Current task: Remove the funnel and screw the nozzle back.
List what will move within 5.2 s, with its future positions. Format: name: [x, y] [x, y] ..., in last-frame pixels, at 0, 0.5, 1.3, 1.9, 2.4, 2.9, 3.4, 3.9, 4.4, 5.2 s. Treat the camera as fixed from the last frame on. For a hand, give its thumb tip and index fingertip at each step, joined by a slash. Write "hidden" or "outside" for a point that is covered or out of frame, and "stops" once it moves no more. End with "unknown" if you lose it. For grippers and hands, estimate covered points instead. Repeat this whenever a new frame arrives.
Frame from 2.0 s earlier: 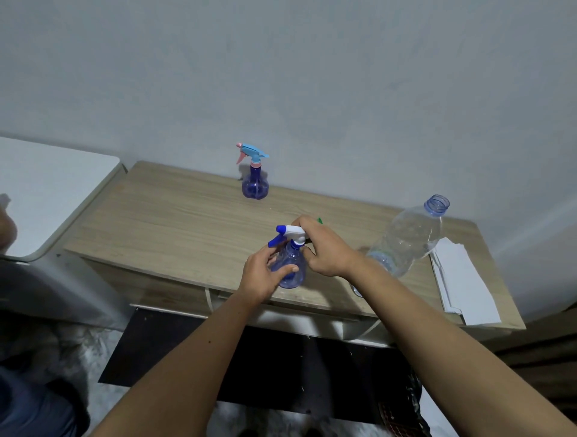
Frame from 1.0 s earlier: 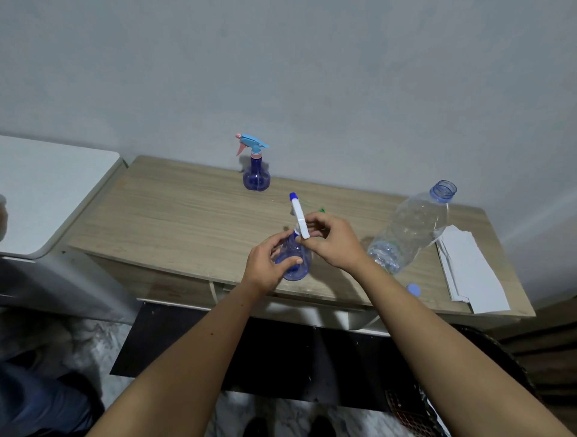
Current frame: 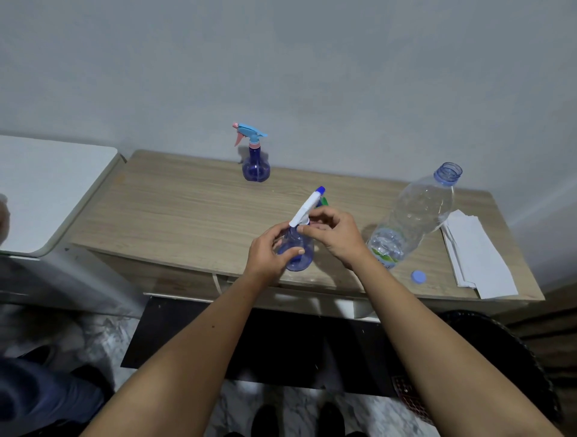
translucent blue spray bottle: [297, 250] [297, 251] [297, 250] [297, 249] [297, 250] [297, 250] [293, 249] [274, 264] [269, 290] [272, 291]
white and blue spray nozzle: [307, 207] [308, 208] [307, 207] [305, 207] [306, 207] [307, 207] [306, 208] [276, 202] [252, 223] [249, 226]
left hand: [297, 251]/[293, 227] [296, 252]/[292, 227] [296, 253]/[291, 227] [299, 253]/[292, 225] [300, 253]/[292, 226] [298, 254]/[292, 225] [248, 248]/[235, 231] [230, 241]/[213, 219] stops
right hand: [302, 234]/[307, 219] [294, 237]/[310, 221] [298, 236]/[310, 221] [300, 233]/[303, 216] [300, 233]/[303, 217] [298, 234]/[304, 216] [295, 229]/[310, 195] [270, 221]/[278, 197] [251, 233]/[252, 235] [248, 235]/[250, 240]

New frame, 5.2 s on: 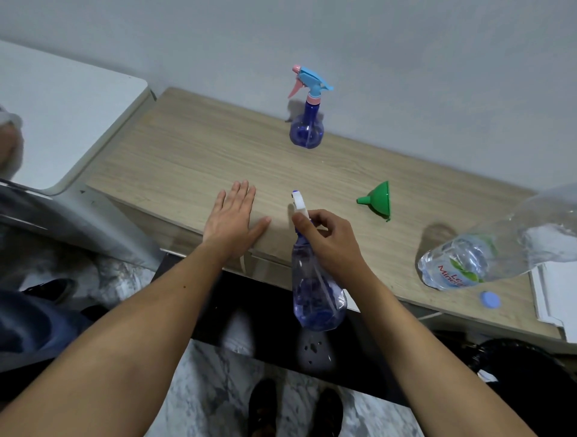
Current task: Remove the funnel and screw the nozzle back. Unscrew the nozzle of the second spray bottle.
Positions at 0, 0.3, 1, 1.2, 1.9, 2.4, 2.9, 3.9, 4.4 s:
translucent blue spray bottle: [316, 290] [315, 290] [314, 292] [320, 295] [344, 238] [350, 232] [358, 162] [360, 130] [359, 125]
white and blue spray nozzle: [299, 204] [299, 204] [294, 207] [293, 211] [365, 178] [368, 185] [376, 110] [374, 80] [375, 80]
left hand: [266, 215]/[249, 184] [266, 215]/[249, 184] [266, 215]/[249, 185] [266, 216]/[249, 185] [340, 251]/[329, 206] [354, 251]/[340, 211] [367, 181]/[347, 149] [366, 149]/[349, 119] [318, 154]/[300, 130]
right hand: [296, 214]/[297, 220] [298, 216]/[295, 220] [292, 217]/[289, 222] [292, 223]/[293, 227] [360, 204]/[360, 188] [362, 214]/[367, 199] [372, 136]/[379, 119] [372, 105]/[384, 88] [350, 136]/[365, 126]

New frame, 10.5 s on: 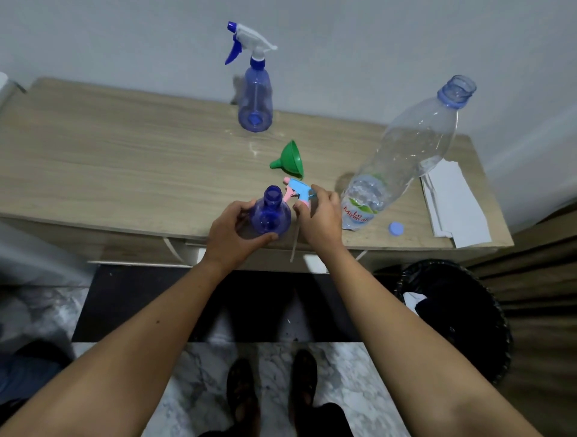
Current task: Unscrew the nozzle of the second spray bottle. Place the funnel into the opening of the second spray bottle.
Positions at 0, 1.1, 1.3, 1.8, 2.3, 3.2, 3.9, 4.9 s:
green plastic funnel: [289, 160] [280, 160] [284, 149] [290, 163] [274, 181] [280, 178] [276, 179] [275, 178]
right hand: [301, 203]/[313, 187] [293, 169]/[293, 164] [296, 166]/[295, 161] [311, 178]/[310, 174] [299, 195]/[294, 192] [285, 213]/[307, 178] [271, 205]/[283, 198] [366, 183]/[424, 167]

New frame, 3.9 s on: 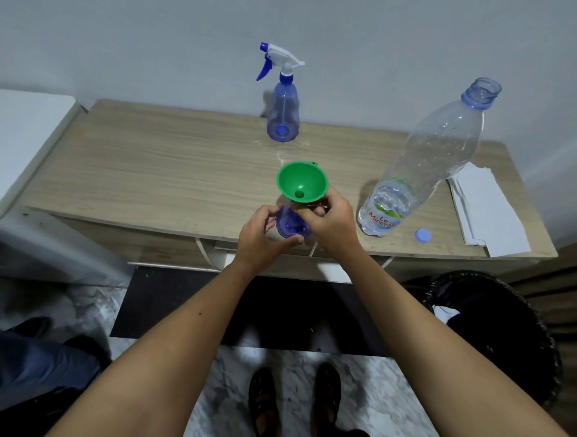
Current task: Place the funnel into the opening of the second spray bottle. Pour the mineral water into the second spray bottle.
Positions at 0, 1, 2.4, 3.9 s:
large clear mineral water bottle: [428, 158] [426, 162] [404, 230] [420, 225]
right hand: [296, 208]/[308, 202] [391, 185]/[451, 169] [380, 229]/[399, 181] [387, 229]/[391, 175]

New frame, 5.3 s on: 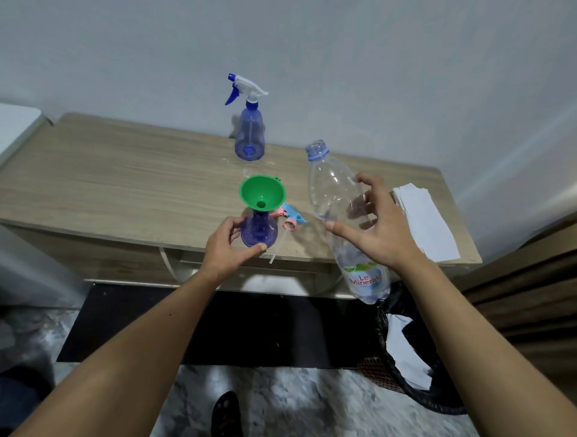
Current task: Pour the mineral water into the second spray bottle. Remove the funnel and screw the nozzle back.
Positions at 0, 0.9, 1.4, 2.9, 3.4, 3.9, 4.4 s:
green plastic funnel: [262, 194] [262, 194] [262, 194] [270, 183] [286, 181] [283, 186] [282, 187]
large clear mineral water bottle: [346, 221] [368, 172] [368, 172] [374, 164] stops
right hand: [327, 226]/[354, 182] [352, 180]/[394, 160] [350, 182]/[389, 164] [287, 187]/[285, 186] [299, 189]/[299, 186] [295, 198]/[296, 195] [292, 204]/[301, 194]

